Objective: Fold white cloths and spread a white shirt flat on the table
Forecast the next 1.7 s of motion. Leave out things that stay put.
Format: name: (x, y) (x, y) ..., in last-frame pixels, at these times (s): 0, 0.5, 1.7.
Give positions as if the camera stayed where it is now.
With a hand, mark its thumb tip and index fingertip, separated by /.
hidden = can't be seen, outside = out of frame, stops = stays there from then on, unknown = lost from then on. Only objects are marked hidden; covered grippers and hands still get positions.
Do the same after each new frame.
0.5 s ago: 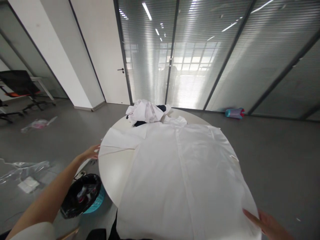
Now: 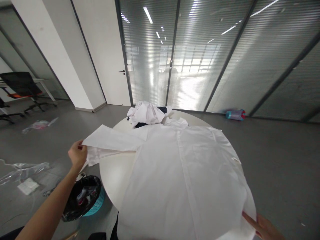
white button-up shirt: (183, 178) (181, 176) (178, 168)
left hand: (88, 146)/(89, 145) (112, 141)/(111, 142) (170, 124)/(168, 124)

